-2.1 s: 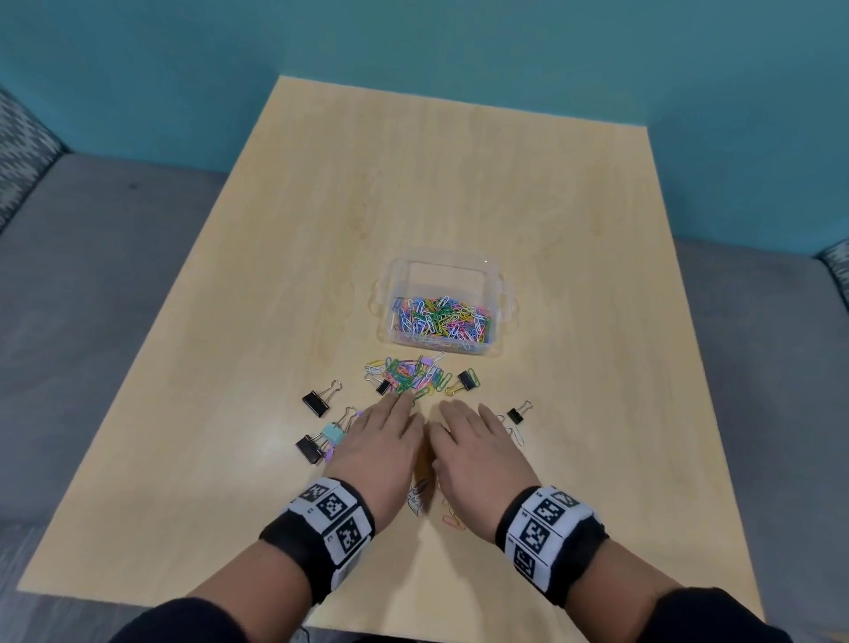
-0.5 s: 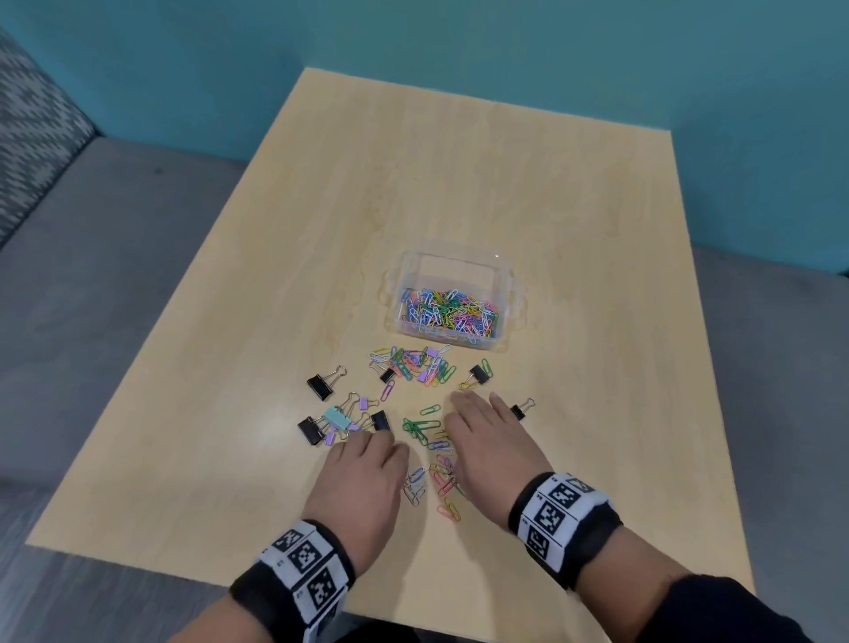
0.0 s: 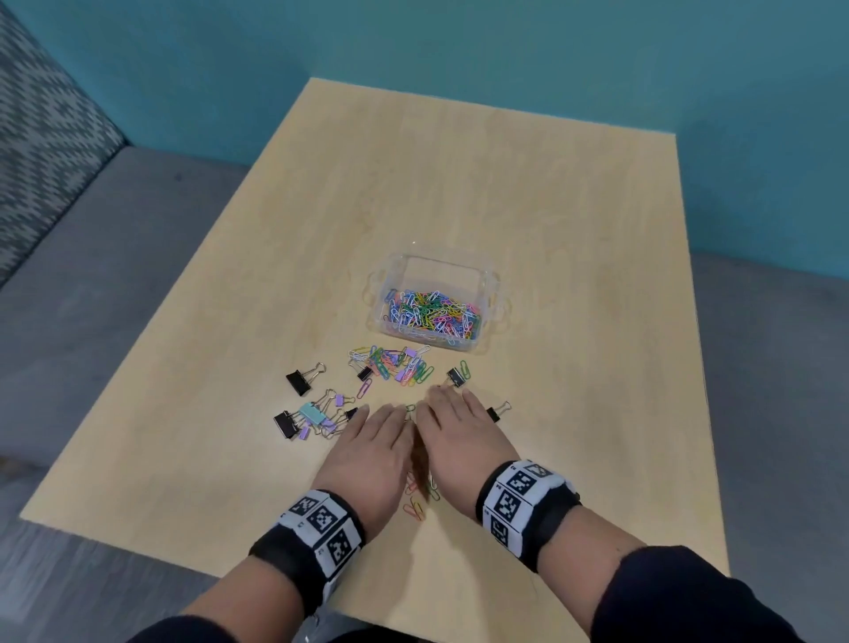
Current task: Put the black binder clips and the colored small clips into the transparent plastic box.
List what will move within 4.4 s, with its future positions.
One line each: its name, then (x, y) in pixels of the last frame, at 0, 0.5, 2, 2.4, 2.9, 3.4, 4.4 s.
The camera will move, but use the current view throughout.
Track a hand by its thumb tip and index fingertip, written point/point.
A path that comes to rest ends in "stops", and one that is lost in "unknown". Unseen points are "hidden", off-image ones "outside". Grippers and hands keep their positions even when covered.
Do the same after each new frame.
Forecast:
medium black binder clip: (456, 378) (449, 402) (421, 372) stops
bunch of colored paper clips: (395, 363) (395, 363) (395, 363) (395, 363) (395, 363) (397, 362) (406, 469)
small purple binder clip: hidden hidden (348, 392) (382, 390) stops
left hand: (398, 471)/(398, 436) (419, 430)/(438, 388) (367, 462)/(402, 428) (351, 489)/(384, 452) (348, 475)/(375, 429) (387, 430)/(406, 381) (374, 424)/(400, 395)
right hand: (441, 446)/(430, 403) (478, 431)/(459, 400) (452, 488)/(434, 442) (469, 471)/(463, 421) (426, 482)/(420, 429) (436, 408)/(412, 364) (454, 421)/(433, 373)

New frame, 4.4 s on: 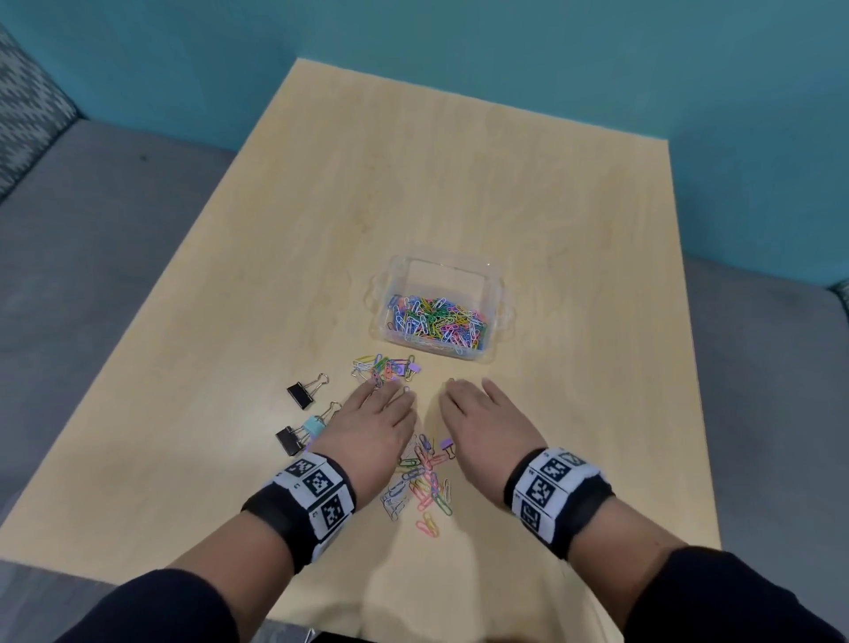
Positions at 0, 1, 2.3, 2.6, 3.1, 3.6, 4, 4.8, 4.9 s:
tiny black binder clip: (369, 384) (369, 384) (365, 385) (362, 386) (357, 388) stops
left hand: (384, 439)/(408, 407) (346, 481)/(366, 449) (338, 459)/(351, 409) (335, 452)/(348, 405) (357, 430)/(364, 406) (379, 462)/(385, 434) (369, 401)/(386, 352) (393, 417)/(415, 362) (391, 418)/(412, 366)
right hand: (466, 435)/(443, 385) (499, 492)/(456, 459) (407, 448)/(379, 398) (416, 451)/(398, 408) (437, 439)/(424, 404) (431, 431)/(415, 403) (466, 447)/(443, 419) (451, 463)/(433, 429) (451, 448)/(434, 421)

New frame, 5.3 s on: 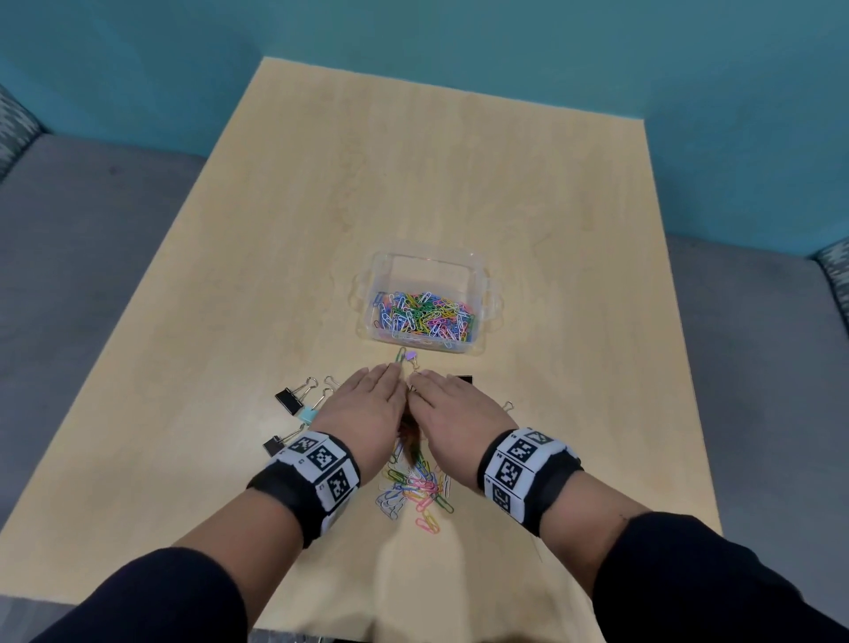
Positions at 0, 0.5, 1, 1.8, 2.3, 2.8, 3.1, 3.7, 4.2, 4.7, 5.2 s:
bunch of colored paper clips: (415, 480) (434, 477) (410, 501) (412, 495) (413, 491) (419, 487) (421, 480) (415, 477) (415, 477) (414, 484) (426, 488)
small purple binder clip: (436, 384) (452, 392) stops
left hand: (390, 418)/(406, 367) (408, 485)/(421, 428) (382, 492)/(395, 443) (395, 496)/(406, 458) (394, 513)/(403, 465) (376, 491)/(398, 481) (367, 502)/(393, 485) (405, 321)/(402, 324) (362, 381)/(375, 375) (405, 484)/(408, 443) (376, 497)/(397, 480)
right hand: (435, 434)/(415, 396) (475, 451)/(447, 422) (429, 487)/(408, 435) (446, 508)/(424, 458) (432, 477)/(417, 450) (455, 478)/(428, 463) (451, 484)/(437, 477) (451, 336)/(454, 340) (465, 409)/(451, 401) (426, 486)/(414, 439) (451, 482)/(431, 469)

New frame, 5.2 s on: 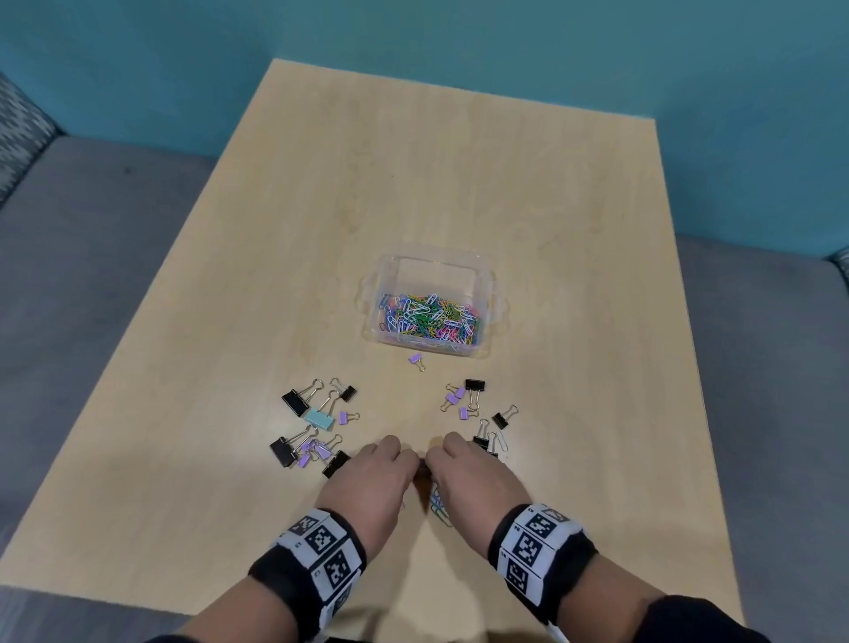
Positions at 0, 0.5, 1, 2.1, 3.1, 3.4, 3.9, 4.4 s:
bunch of colored paper clips: (430, 491) (421, 488) (421, 488) (425, 470) stops
left hand: (380, 498)/(401, 482) (406, 384)/(396, 389) (388, 352)/(391, 344) (391, 482)/(392, 481) (399, 377)/(396, 362) (418, 516)/(394, 468) (397, 467)/(404, 464) (396, 473)/(397, 478)
right hand: (455, 485)/(435, 472) (458, 414)/(453, 421) (470, 365)/(465, 355) (457, 476)/(442, 470) (465, 380)/(457, 368) (454, 502)/(444, 455) (440, 465)/(433, 463) (441, 469)/(450, 477)

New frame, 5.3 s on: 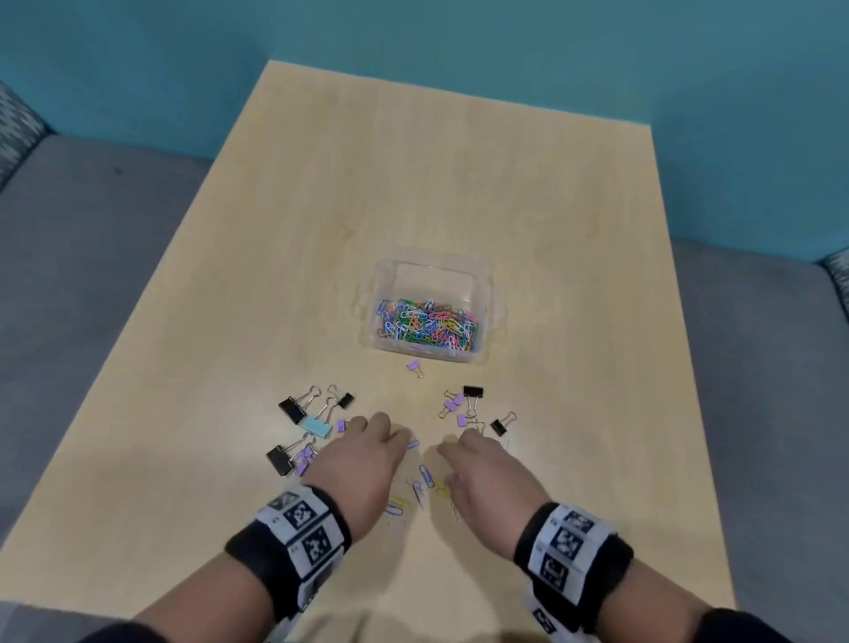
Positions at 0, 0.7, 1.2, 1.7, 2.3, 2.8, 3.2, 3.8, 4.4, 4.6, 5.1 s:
bunch of colored paper clips: (419, 487) (422, 487) (420, 487) (420, 489) hidden hidden hidden (433, 327) stops
left hand: (368, 466)/(404, 433) (401, 496)/(409, 466) (397, 490)/(404, 482) (395, 489)/(408, 482) (387, 507)/(407, 495) (370, 519)/(403, 495) (385, 492)/(401, 492) (393, 331)/(394, 327) (384, 483)/(392, 487) (357, 532)/(391, 507) (379, 469)/(409, 445)
right hand: (457, 473)/(443, 459) (445, 505)/(436, 488) (449, 490)/(435, 488) (445, 488)/(428, 480) (437, 492)/(418, 479) (449, 497)/(430, 478) (453, 498)/(437, 484) (486, 335)/(475, 328) (463, 512)/(448, 500) (483, 531)/(452, 509) (470, 495)/(448, 481)

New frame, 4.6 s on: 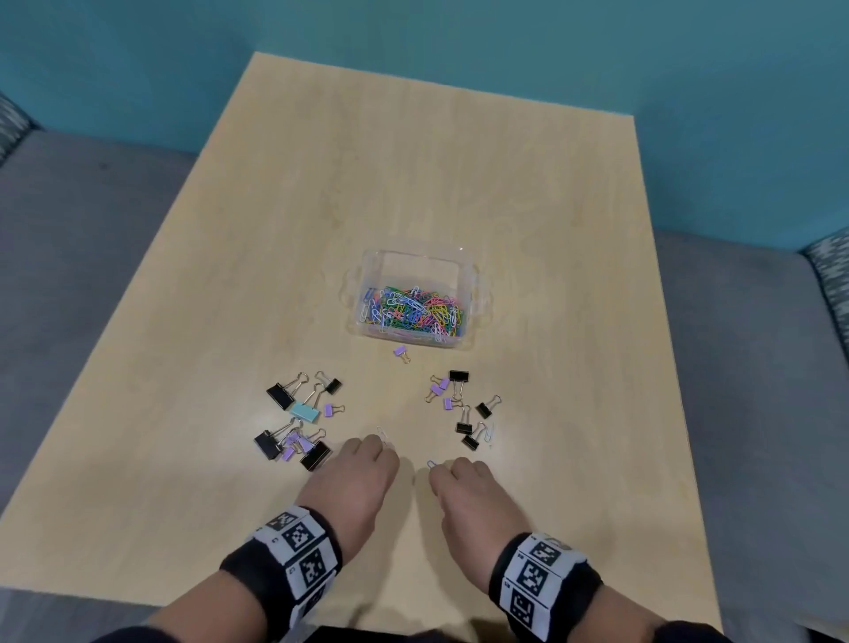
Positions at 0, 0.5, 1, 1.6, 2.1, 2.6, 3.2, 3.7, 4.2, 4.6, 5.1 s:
large black binder clip: (281, 395) (281, 395) (281, 395) (281, 395) (281, 395) (281, 395) (281, 395) (278, 385) (275, 375) hidden hidden
small black binder clip: (484, 410) (484, 410) (484, 410) (484, 410) (484, 410) (484, 410) (484, 410) (479, 412) (498, 391) hidden hidden
left hand: (345, 512)/(379, 488) (367, 451)/(395, 428) (362, 445)/(386, 440) (391, 433)/(387, 431) (382, 447)/(402, 434) (383, 431)/(396, 423) (313, 318)/(313, 304) (296, 393)/(291, 373) (274, 383)/(272, 376) (315, 403)/(293, 399) (306, 406)/(296, 398)
right hand: (467, 508)/(438, 488) (455, 474)/(433, 461) (458, 469)/(439, 461) (464, 433)/(447, 426) (453, 449)/(432, 438) (467, 393)/(460, 401) (502, 332)/(482, 324) (491, 415)/(480, 409) (507, 400)/(491, 388) (502, 429)/(482, 416) (463, 448)/(460, 427)

